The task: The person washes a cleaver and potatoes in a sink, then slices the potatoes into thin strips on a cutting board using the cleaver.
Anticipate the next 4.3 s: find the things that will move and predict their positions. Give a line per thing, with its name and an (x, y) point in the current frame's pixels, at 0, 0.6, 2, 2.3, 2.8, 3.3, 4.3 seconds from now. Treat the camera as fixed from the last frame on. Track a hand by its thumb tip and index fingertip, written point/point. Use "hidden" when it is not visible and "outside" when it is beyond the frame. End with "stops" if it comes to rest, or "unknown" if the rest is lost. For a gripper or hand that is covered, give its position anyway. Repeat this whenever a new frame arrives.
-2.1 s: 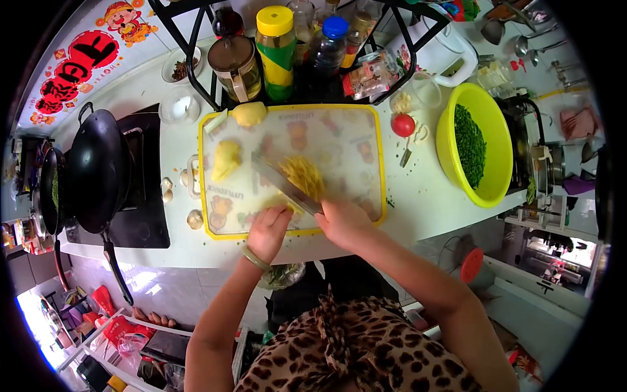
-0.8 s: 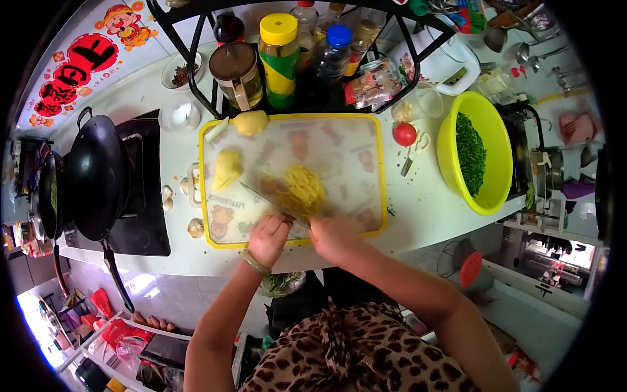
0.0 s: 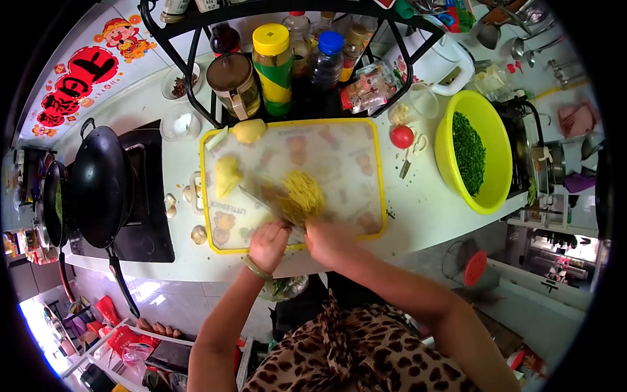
steel cleaver: (273, 208) (272, 203) (335, 170) (317, 217) (316, 243) (311, 249) (331, 178)
pile of thin potato strips: (304, 192) (304, 192) (304, 192) (312, 183) (306, 176) (310, 179) (334, 170)
left hand: (277, 220)/(277, 217) (278, 214)/(277, 217) (274, 183)/(278, 177) (277, 178)/(283, 162) (333, 198)/(339, 185) (333, 197)/(341, 175) (196, 183)/(195, 173)
right hand: (301, 221)/(304, 220) (295, 220)/(302, 218) (350, 190)/(354, 187) (361, 205)/(362, 194) (360, 215)/(358, 208) (352, 217)/(353, 210) (346, 194)/(354, 192)

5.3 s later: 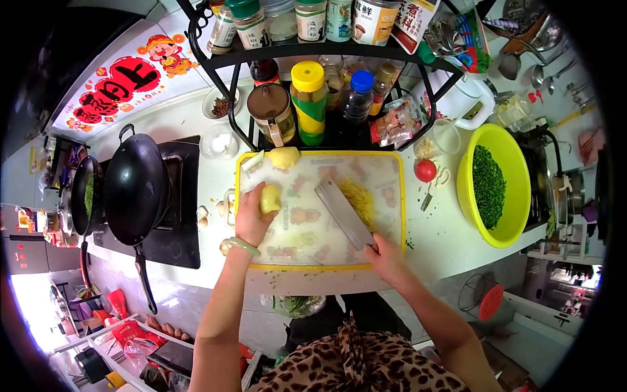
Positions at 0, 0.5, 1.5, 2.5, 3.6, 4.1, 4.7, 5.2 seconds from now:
steel cleaver: (345, 215) (343, 215) (324, 218) (314, 226) stops
peeled potato: (269, 198) (295, 232) (306, 239) (299, 237) (301, 239) (299, 240) (303, 241) (304, 242)
left hand: (266, 199)/(254, 168) (276, 235)/(282, 206) (301, 234)/(293, 217) (294, 240)/(295, 227) (298, 242)/(292, 223) (299, 241)/(289, 224) (295, 241)/(296, 225) (294, 241)/(297, 228)
right hand: (357, 232)/(365, 232) (358, 233)/(366, 233) (347, 233)/(353, 231) (339, 239)/(349, 238) (339, 238)/(347, 236) stops

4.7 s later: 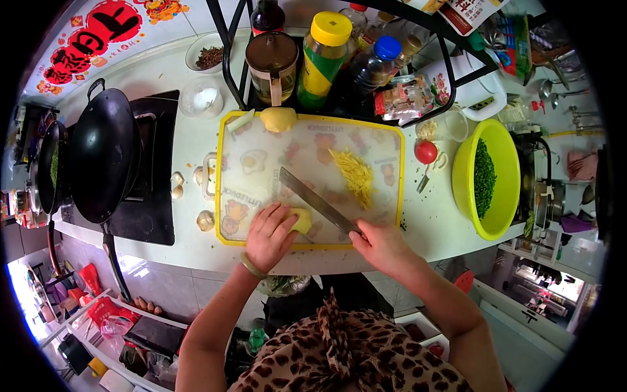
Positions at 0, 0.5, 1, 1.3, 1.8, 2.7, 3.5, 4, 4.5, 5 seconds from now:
steel cleaver: (317, 202) (314, 205) (304, 211) (305, 205) (276, 201) (313, 189) (310, 197) (305, 207) (306, 206) (302, 218)
left hand: (285, 218)/(288, 201) (283, 219)/(289, 205) (281, 217)/(287, 203) (280, 217)/(286, 203) (278, 220)/(287, 205) (278, 221)/(290, 195) (282, 220)/(265, 194) (281, 230)/(279, 214) (284, 232)/(277, 215) (289, 229)/(276, 214)
right hand: (344, 221)/(354, 221) (343, 221)/(350, 219) (337, 218)/(344, 214) (340, 212)/(349, 208) (308, 206)/(313, 204) (338, 205)/(349, 208) (337, 211)/(350, 212) (337, 221)/(348, 221) (339, 221)/(350, 221) (337, 229)/(346, 227)

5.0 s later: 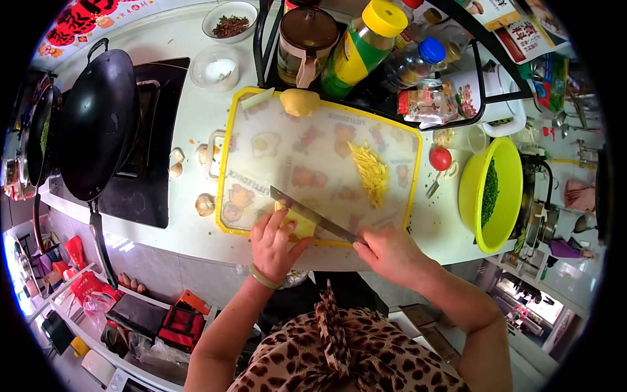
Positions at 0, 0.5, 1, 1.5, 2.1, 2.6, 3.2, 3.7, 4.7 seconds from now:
steel cleaver: (313, 216) (313, 215) (276, 198) (310, 213) (278, 195) (310, 212) (285, 193) (307, 211) (298, 210)
right hand: (350, 231)/(358, 229) (344, 230)/(353, 229) (307, 212)/(315, 211) (344, 226)/(354, 225) (307, 209)/(315, 210) (342, 225)/(353, 227) (313, 206)/(322, 208) (337, 225)/(346, 223) (328, 222)/(338, 221)

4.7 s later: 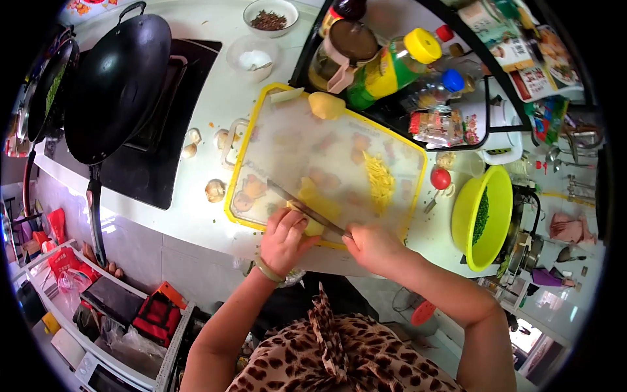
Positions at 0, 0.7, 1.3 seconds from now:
steel cleaver: (308, 210) (317, 215) (296, 196)
right hand: (337, 224)/(345, 224) (348, 231)/(355, 232) (322, 213)/(330, 213)

